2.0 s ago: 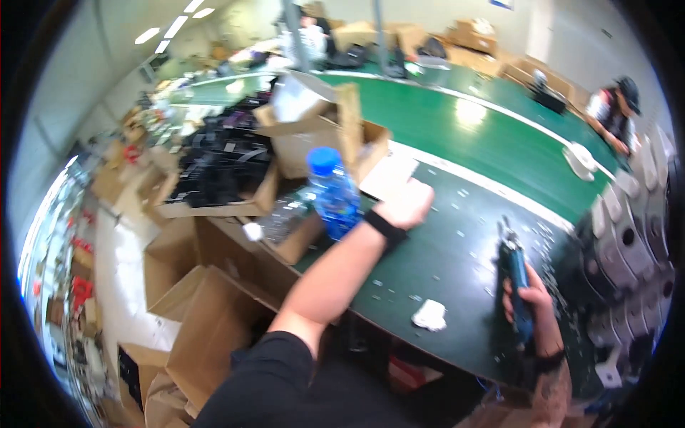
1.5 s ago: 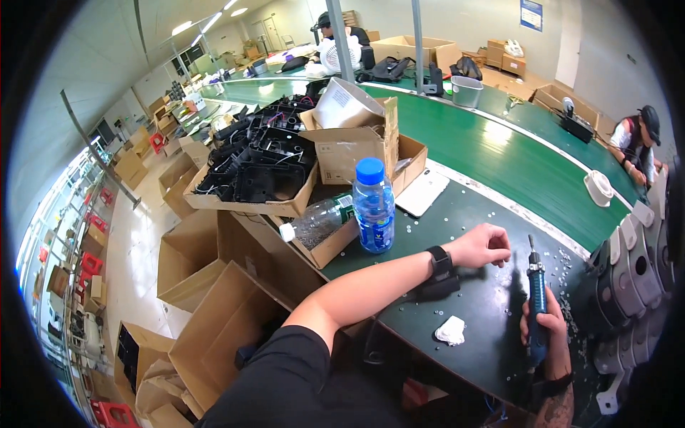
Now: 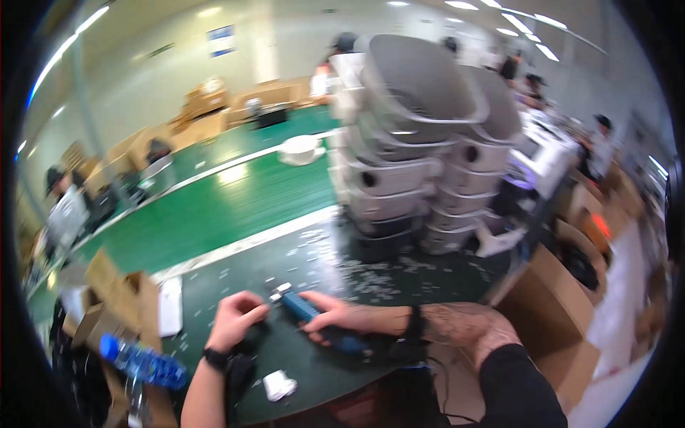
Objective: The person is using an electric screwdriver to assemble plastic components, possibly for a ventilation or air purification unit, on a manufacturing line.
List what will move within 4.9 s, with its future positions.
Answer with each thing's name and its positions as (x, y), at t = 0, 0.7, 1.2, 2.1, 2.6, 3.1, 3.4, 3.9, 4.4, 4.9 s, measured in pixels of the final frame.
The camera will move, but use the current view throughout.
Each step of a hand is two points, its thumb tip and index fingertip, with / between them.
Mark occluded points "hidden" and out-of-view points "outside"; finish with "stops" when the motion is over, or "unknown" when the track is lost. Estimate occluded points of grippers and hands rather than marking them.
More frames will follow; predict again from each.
blue electric screwdriver: (311, 315) (315, 318) (319, 319) (299, 314) (302, 322) (319, 318) (321, 310) (324, 310) (321, 308) (326, 305)
crumpled white tissue: (279, 385) (279, 385) (279, 385) (279, 385) (279, 385) (279, 385) (279, 385) (274, 303) (267, 307) (275, 303)
left hand: (268, 307)/(266, 307) (264, 304)/(266, 309) (269, 301)/(270, 308) outside (391, 395)/(391, 394) (345, 391)/(345, 386) (349, 423)/(358, 412) (273, 302)/(271, 300) (271, 306)/(275, 293) (277, 303)/(282, 288)
right hand: (311, 329)/(295, 301) (311, 332)/(294, 300) (316, 334)/(297, 301) (296, 327)/(282, 302) (298, 341)/(279, 308) (316, 336)/(293, 307) (320, 322)/(296, 289) (329, 317)/(305, 290) (326, 316)/(306, 290) (333, 314)/(314, 289)

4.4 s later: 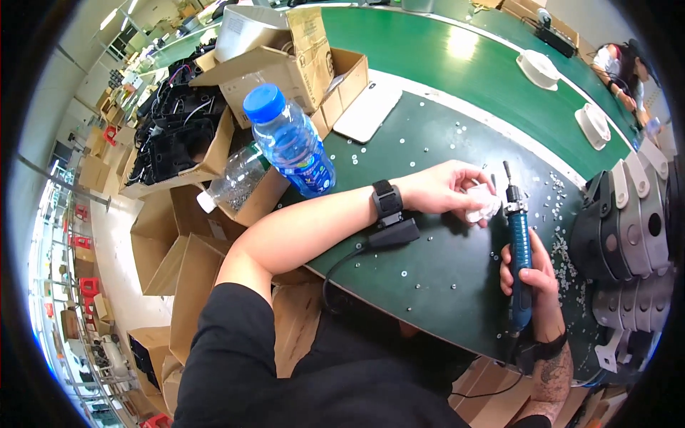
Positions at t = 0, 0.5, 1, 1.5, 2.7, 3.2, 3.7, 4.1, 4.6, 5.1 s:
blue electric screwdriver: (520, 254) (522, 253) (521, 250) (519, 253) (519, 252) (520, 251) (518, 255) (517, 259) (510, 258) (499, 256)
crumpled white tissue: (482, 202) (486, 204) (483, 204) (483, 206) (485, 208) (486, 214) (484, 214) (484, 210) (474, 208) (456, 214)
left hand: (485, 205)/(495, 196) (486, 205)/(501, 197) (485, 208)/(496, 201) (485, 208)/(495, 202) (487, 212)/(492, 200) (485, 217)/(493, 198) (482, 220)/(493, 216) (481, 217)/(489, 201) (466, 208)/(475, 199) (454, 205)/(459, 195)

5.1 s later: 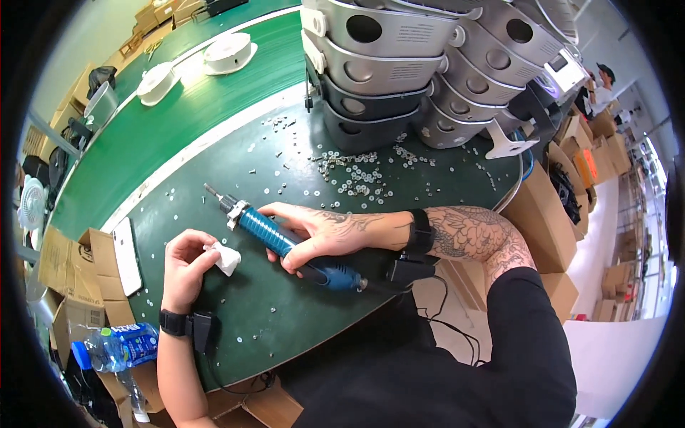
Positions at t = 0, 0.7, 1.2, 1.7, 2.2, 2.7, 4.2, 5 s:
blue electric screwdriver: (284, 243) (274, 241) (272, 243) (264, 246) (286, 238) (292, 235) (291, 216) (295, 225)
crumpled white tissue: (225, 258) (202, 266) (185, 251) (197, 234) (228, 241) (234, 240) (220, 216) (209, 223)
left hand: (219, 252)/(214, 241) (204, 241)/(207, 254) (166, 220)/(187, 236) (207, 248)/(190, 231) (220, 238)/(219, 243) (230, 236)/(220, 235) (221, 212)/(231, 210) (207, 213)/(218, 213)
right hand: (289, 269)/(256, 219) (279, 266)/(249, 223) (273, 267)/(246, 225) (272, 268)/(241, 223) (297, 265)/(264, 218) (304, 259)/(268, 211) (309, 239)/(282, 189) (309, 245)/(279, 194)

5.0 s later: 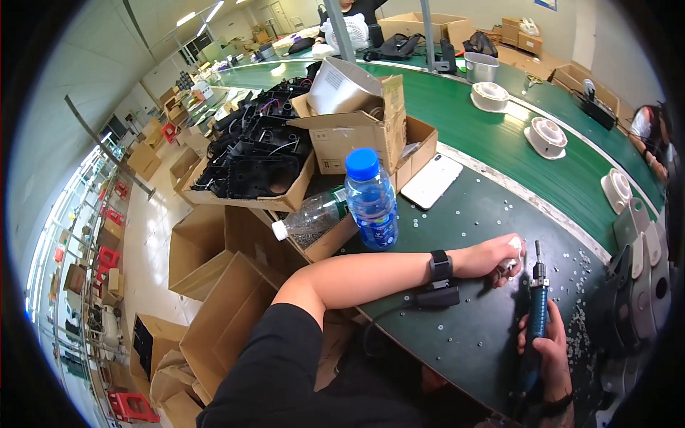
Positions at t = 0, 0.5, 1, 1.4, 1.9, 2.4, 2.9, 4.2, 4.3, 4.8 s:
blue electric screwdriver: (536, 321) (528, 327) (515, 310) (514, 309) (514, 309) (513, 304) (513, 303) (524, 320) stops
crumpled white tissue: (512, 255) (506, 254) (489, 242) (488, 238) (475, 240) (482, 242) (482, 246) (490, 263) (490, 264) (496, 268)
left hand: (521, 250)/(522, 258) (511, 253)/(502, 265) (497, 249)/(497, 247) (498, 243)/(498, 240) (489, 247)/(479, 245) (490, 252)/(500, 247) (492, 252)/(495, 246) (494, 268)/(506, 255) (494, 269)/(505, 257) (501, 274)/(508, 266)
right hand: (536, 341)/(545, 294) (518, 339)/(530, 292) (507, 322)/(517, 281) (506, 321)/(515, 279) (507, 320)/(516, 279) (503, 315)/(514, 280) (503, 314)/(514, 279) (514, 337)/(525, 292) stops

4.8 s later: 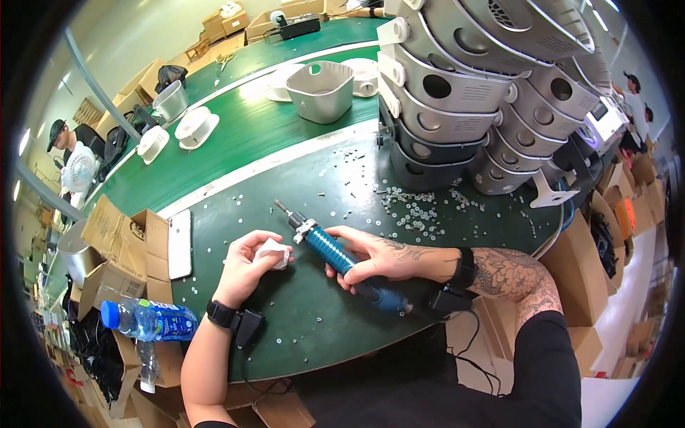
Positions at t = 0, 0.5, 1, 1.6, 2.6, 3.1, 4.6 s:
blue electric screwdriver: (341, 260) (343, 257) (344, 257) (344, 255) (365, 353) (403, 352) (374, 356)
crumpled white tissue: (274, 254) (279, 253) (262, 230) (242, 202) stops
right hand: (345, 284)/(319, 240) (348, 282)/(322, 239) (348, 281)/(324, 238) (350, 275)/(324, 235) (381, 375)/(342, 348) (419, 358)/(426, 338) (379, 372)/(351, 343)

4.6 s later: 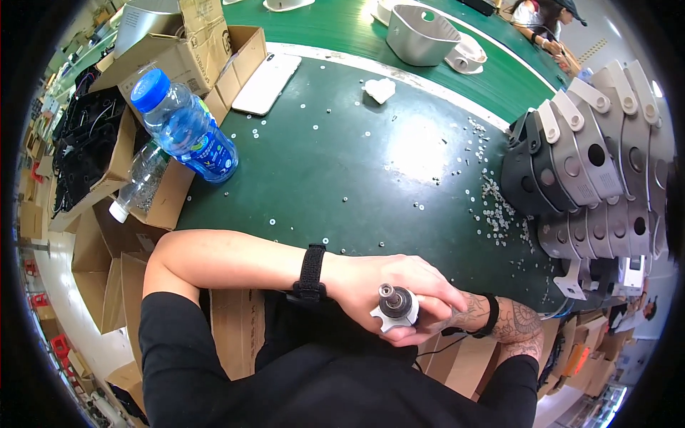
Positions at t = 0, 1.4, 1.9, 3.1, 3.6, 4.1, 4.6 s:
blue electric screwdriver: (399, 309) (407, 308) (402, 317) (402, 314) (417, 274) (457, 197) (449, 202)
left hand: (412, 338)/(455, 318) (403, 332)/(461, 290) (407, 323)/(453, 290) (407, 323)/(452, 291) (412, 316)/(458, 264) (387, 177)/(391, 165) (353, 192)/(350, 176)
right hand: (384, 326)/(396, 286) (385, 330)/(409, 299) (387, 331)/(413, 306) (387, 329)/(414, 306) (400, 314)/(433, 249) (462, 212)/(447, 158) (445, 221)/(440, 164)

